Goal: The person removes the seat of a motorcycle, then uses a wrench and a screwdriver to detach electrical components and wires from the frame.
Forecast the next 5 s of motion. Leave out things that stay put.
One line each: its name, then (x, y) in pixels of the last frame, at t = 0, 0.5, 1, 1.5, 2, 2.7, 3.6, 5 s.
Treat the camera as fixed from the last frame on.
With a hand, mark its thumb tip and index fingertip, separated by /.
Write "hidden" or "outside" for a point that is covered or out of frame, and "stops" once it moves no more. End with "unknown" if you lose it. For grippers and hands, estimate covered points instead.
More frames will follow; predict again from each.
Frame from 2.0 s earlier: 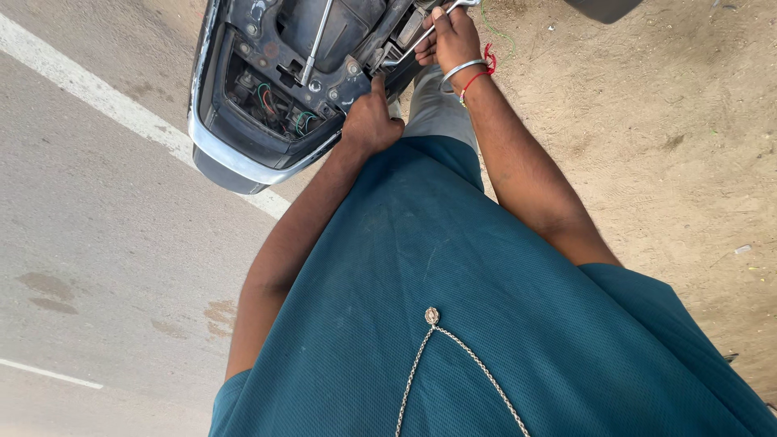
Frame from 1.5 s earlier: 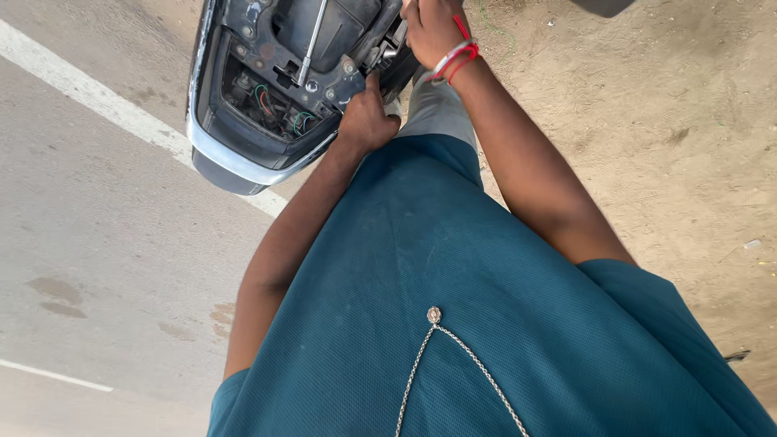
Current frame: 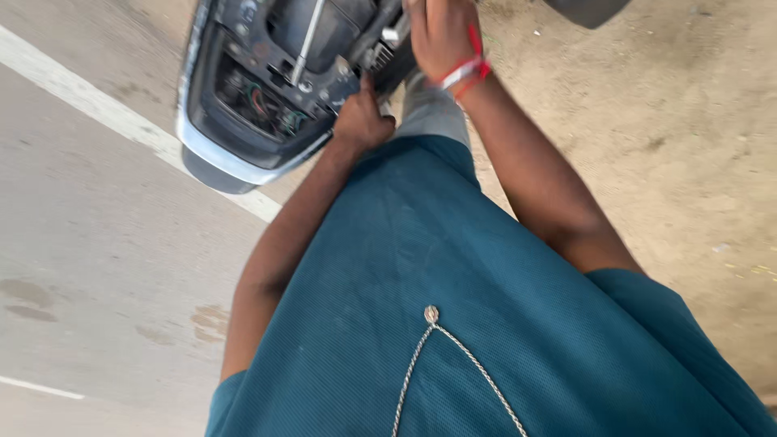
silver offset ring spanner: hidden hidden outside outside outside outside outside (446, 51)
left hand: (391, 122)/(367, 72) (412, 112)/(381, 80) (410, 93)/(392, 90) (413, 70)/(427, 93) (429, 65)/(417, 76) (459, 51)/(452, 62) (421, 52)/(432, 63) (431, 40)/(450, 49)

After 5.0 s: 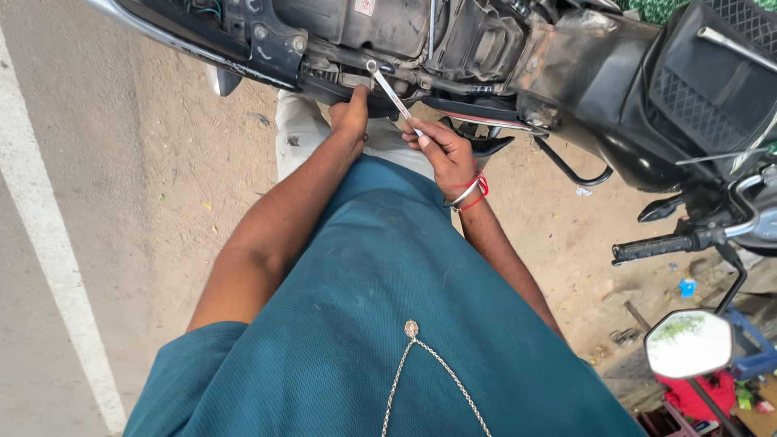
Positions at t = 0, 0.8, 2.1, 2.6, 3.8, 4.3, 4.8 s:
silver offset ring spanner: (403, 110) (355, 95) (356, 92) (341, 90) (346, 98) (327, 98) (342, 100)
left hand: (364, 87)/(362, 106) (371, 92)/(345, 102) (373, 94)/(344, 101) (377, 104)/(358, 107) (364, 103)/(348, 110) (375, 113)/(363, 111) (364, 119)/(351, 126)
right hand: (423, 138)/(412, 118) (366, 100)/(361, 90) (372, 105)/(362, 94) (349, 99)/(342, 90) (356, 107)/(347, 95) (333, 107)/(330, 97) (353, 109)/(342, 101)

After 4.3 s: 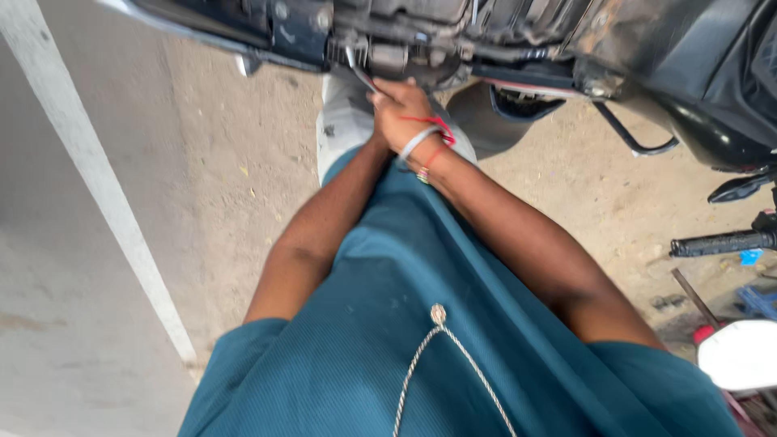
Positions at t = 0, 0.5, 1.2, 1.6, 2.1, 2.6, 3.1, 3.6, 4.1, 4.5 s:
silver offset ring spanner: (373, 87) (389, 90) (394, 85) (384, 92) (400, 87) (397, 89) (398, 84) (404, 84) (377, 69) (370, 61)
left hand: (418, 88)/(404, 84) (406, 94)/(390, 101) (401, 81)/(388, 89) (392, 90)/(394, 87) (403, 82)/(387, 90) (410, 84)/(396, 93) (406, 83)/(398, 96) (409, 85)/(399, 96) (402, 92)/(396, 98) (399, 97)/(393, 101)
right hand: (378, 94)/(374, 81) (400, 96)/(386, 85) (401, 90)/(389, 80) (389, 89)/(380, 75) (410, 95)/(398, 80) (410, 91)/(399, 87) (412, 85)/(402, 82) (417, 86)/(408, 84) (369, 81)/(362, 80) (346, 110)/(370, 71)

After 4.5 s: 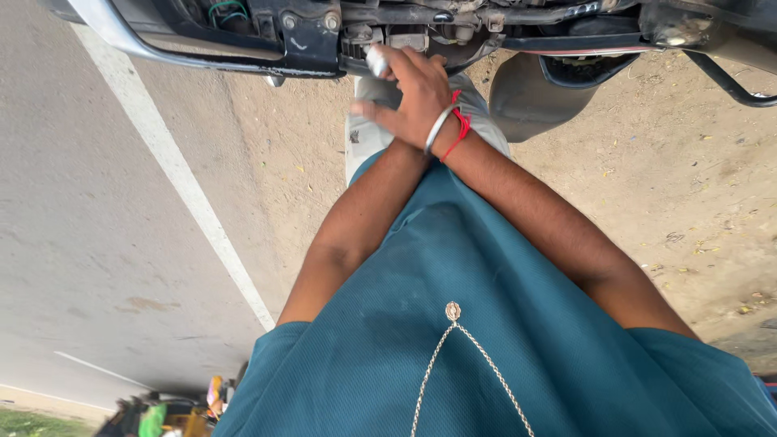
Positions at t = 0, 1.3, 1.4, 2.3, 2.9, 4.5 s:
silver offset ring spanner: (378, 62) (399, 96) (398, 80) (366, 98) (407, 87) (401, 87)
left hand: (430, 89)/(426, 93) (433, 93)/(423, 82) (432, 95)/(422, 83) (423, 109)/(417, 94) (434, 108)/(431, 91) (413, 100)/(413, 84)
right hand: (357, 117)/(379, 72) (414, 79)/(391, 86) (412, 75)/(391, 80) (358, 84)/(365, 76) (410, 74)/(390, 71) (403, 77)/(391, 72)

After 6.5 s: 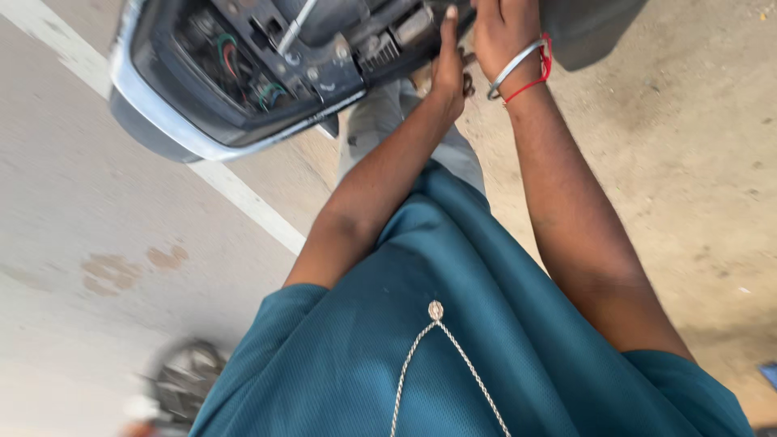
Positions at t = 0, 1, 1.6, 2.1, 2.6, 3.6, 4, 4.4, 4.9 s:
left hand: (448, 21)/(468, 49) (378, 35)/(384, 23) (376, 30)/(378, 20) (377, 24)/(382, 15) (376, 28)/(378, 17) (366, 27)/(372, 17) (374, 30)/(378, 14) (373, 35)/(380, 17) (376, 29)/(379, 22)

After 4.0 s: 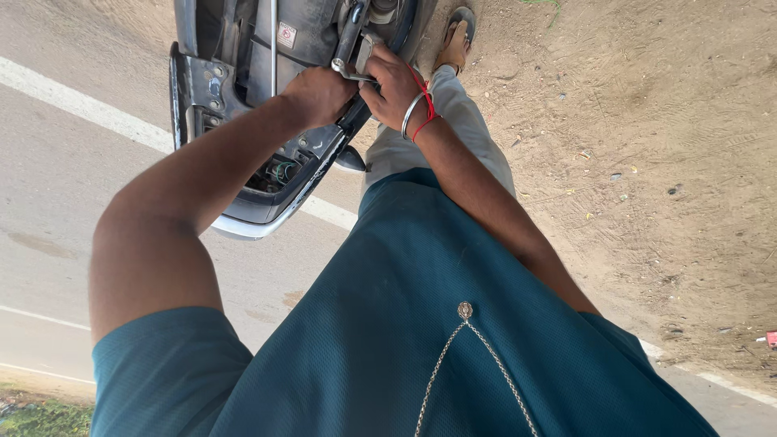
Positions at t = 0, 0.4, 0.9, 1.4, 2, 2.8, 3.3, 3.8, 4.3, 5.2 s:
silver offset ring spanner: (365, 78) (364, 80) (368, 78) (363, 78) (361, 77) (361, 72) (355, 75) (368, 67) (374, 94) (306, 87)
left hand: (340, 108)/(340, 95) (336, 115)/(338, 99) (333, 111)/(336, 104) (339, 111)/(339, 102) (330, 113)/(338, 99) (333, 110)/(338, 97) (331, 116)/(334, 99) (339, 93)/(340, 79) (375, 126)/(391, 119) (394, 53)/(420, 60)
right hand: (363, 85)/(367, 77) (364, 86)/(371, 82) (366, 82)/(373, 79) (363, 80)/(371, 78) (362, 82)/(372, 80) (362, 75)/(371, 75) (356, 79)/(366, 78) (367, 74)/(370, 71) (375, 98)/(361, 85) (314, 92)/(294, 99)

